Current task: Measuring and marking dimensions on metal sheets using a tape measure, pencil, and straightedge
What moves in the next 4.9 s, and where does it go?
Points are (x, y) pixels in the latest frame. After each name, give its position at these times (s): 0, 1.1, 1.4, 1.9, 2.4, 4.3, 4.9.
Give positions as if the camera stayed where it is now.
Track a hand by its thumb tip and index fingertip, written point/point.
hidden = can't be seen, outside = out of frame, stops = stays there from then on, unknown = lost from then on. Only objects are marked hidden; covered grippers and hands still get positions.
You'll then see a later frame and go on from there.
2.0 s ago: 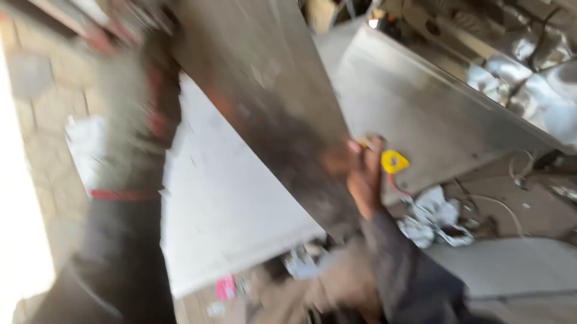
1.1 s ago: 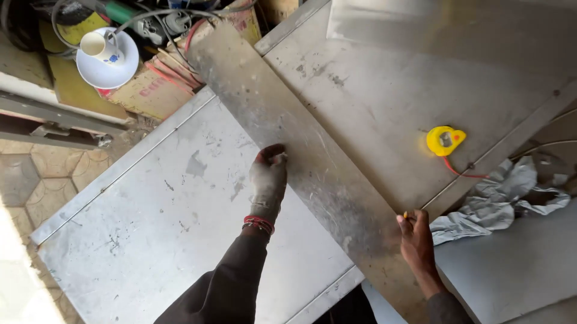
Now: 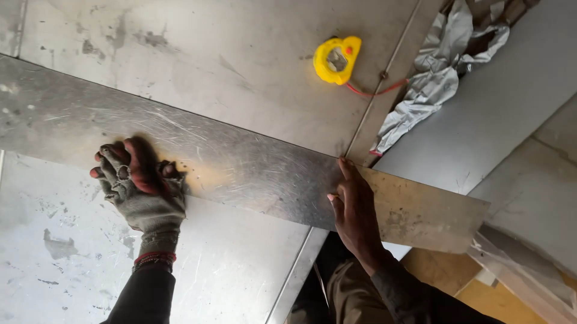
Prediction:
long steel straightedge strip: (212, 162) (246, 183) (248, 180) (247, 179) (248, 182) (238, 189) (205, 180)
short yellow pencil: hidden (377, 197) (379, 193) (379, 192) (381, 194) (373, 196) (319, 180)
left hand: (171, 166)/(126, 141) (169, 169)/(130, 148) (169, 174)/(129, 146) (168, 174)/(131, 146) (172, 180)/(138, 147) (166, 182)/(141, 151) (148, 185)/(119, 162)
right hand: (330, 194)/(335, 194) (373, 199)/(380, 201) (375, 194)/(381, 195) (376, 192)/(382, 193) (378, 195)/(383, 194) (367, 198)/(377, 196) (317, 183)/(322, 179)

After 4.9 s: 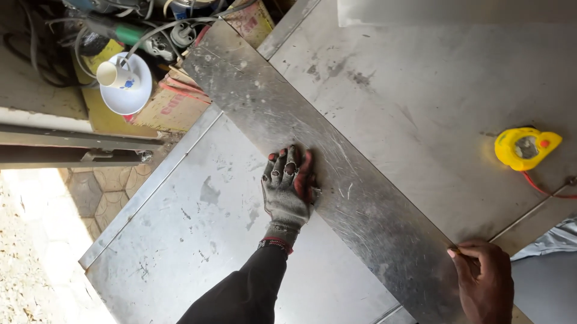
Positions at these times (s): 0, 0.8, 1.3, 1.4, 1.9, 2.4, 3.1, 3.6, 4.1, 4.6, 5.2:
long steel straightedge strip: (352, 196) (349, 192) (351, 193) (351, 193) (374, 205) (384, 210) (381, 210) (378, 209) (367, 203) (351, 190) (338, 183)
short yellow pencil: (456, 250) (455, 249) (457, 249) (458, 250) (517, 270) (505, 277) (506, 275) (503, 274) (496, 276) (478, 232) (297, 74)
left hand: (312, 178)/(308, 152) (311, 179)/(308, 151) (310, 177)/(308, 151) (311, 177)/(309, 152) (327, 188)/(321, 152) (321, 183)/(316, 149) (309, 173)/(307, 146) (306, 163)/(299, 146) (318, 172)/(318, 148) (312, 177)/(309, 148) (309, 177)/(306, 145)
right hand: (452, 252)/(460, 251) (452, 252)/(463, 250) (450, 252)/(462, 250) (450, 251)/(462, 250) (510, 270)/(517, 273) (500, 278)/(506, 278) (501, 275)/(508, 279) (499, 276)/(505, 279) (490, 279)/(497, 277) (473, 234)/(480, 227) (301, 80)/(300, 74)

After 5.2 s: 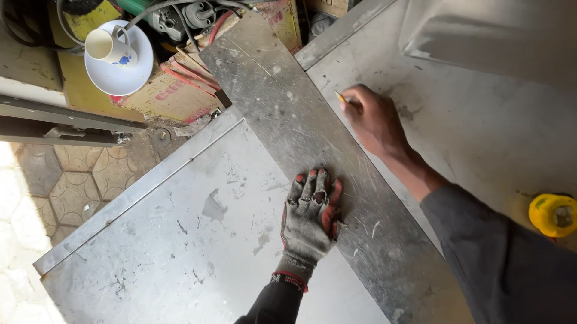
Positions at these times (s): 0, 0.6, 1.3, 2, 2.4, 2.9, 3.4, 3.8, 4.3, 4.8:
short yellow pencil: (342, 98) (312, 79) (314, 82) (387, 185) (448, 267) (482, 316) (440, 260) (335, 111) (338, 110) outside
right hand: (345, 106)/(344, 98) (315, 81)/(316, 85) (321, 83)/(324, 90) (398, 189)/(409, 196) (460, 273)/(470, 289) outside/(482, 312) (448, 264)/(441, 257) (338, 116)/(346, 121) (340, 111)/(353, 117) outside

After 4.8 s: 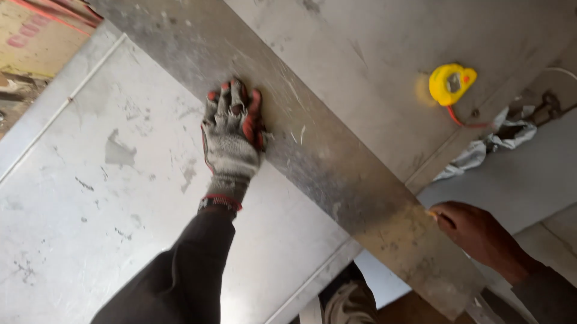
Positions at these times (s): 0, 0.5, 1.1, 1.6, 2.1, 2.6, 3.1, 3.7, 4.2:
long steel straightedge strip: (300, 139) (291, 163) (218, 266) outside outside outside outside outside outside
short yellow pencil: (433, 214) (437, 228) (368, 310) outside outside outside outside outside outside
left hand: (264, 137)/(257, 92) (236, 159)/(215, 126) (135, 275)/(113, 299) outside outside outside outside outside outside
right hand: (440, 220)/(432, 214) (441, 237)/(436, 233) (373, 317)/(368, 306) outside outside outside outside outside outside

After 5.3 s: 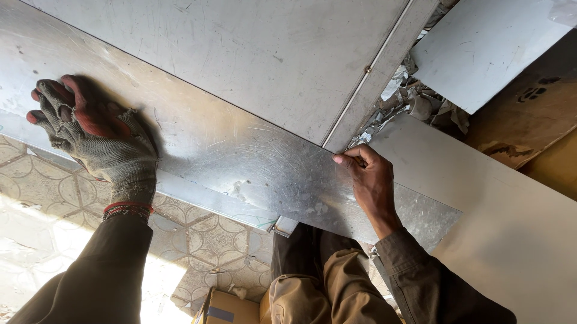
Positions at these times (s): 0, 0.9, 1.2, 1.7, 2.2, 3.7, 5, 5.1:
long steel straightedge strip: (207, 148) (178, 138) (181, 132) (188, 132) (188, 134) (184, 131) (204, 143) (205, 143)
left hand: (123, 111)/(61, 81) (119, 114)/(34, 79) (107, 115)/(36, 81) (122, 117)/(42, 81) (128, 119)/(41, 84) (128, 119)/(43, 83) (107, 111)/(60, 78) (108, 111)/(58, 81)

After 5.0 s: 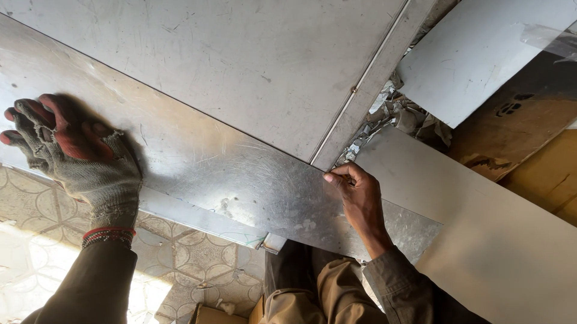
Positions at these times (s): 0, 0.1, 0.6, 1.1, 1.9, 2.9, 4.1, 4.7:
long steel straightedge strip: (194, 162) (195, 162) (194, 162) (182, 167) (177, 153) (162, 149) (104, 137) (110, 135)
left hand: (92, 130)/(43, 98) (94, 130)/(41, 100) (93, 128)/(38, 100) (123, 139)/(39, 106) (122, 137)/(33, 102) (123, 137)/(31, 103) (84, 140)/(39, 100) (108, 139)/(34, 98)
right hand: (327, 175)/(331, 180) (327, 176)/(331, 180) (327, 175)/(330, 178) (328, 181)/(330, 183) (329, 175)/(333, 176) (356, 150)/(358, 136) outside outside

